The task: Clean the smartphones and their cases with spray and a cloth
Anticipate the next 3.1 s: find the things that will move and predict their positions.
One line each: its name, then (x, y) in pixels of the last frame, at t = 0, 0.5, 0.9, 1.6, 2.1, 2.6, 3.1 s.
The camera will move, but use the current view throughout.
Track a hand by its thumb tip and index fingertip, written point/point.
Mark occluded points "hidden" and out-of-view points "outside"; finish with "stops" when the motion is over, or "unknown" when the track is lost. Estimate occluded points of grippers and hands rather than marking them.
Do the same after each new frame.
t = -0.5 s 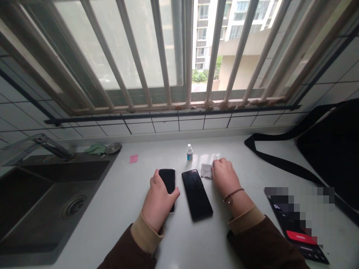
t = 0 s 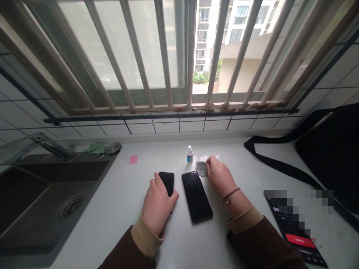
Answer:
left hand: (172, 188)/(158, 173) (172, 188)/(161, 185) (173, 191)/(162, 189) (176, 189)/(159, 182) (174, 188)/(163, 183) stops
right hand: (209, 164)/(208, 164) (209, 162)/(211, 161) (185, 192)/(194, 178) (217, 158)/(214, 158) (191, 146)/(189, 144) (189, 149)/(188, 147) (187, 153)/(187, 151)

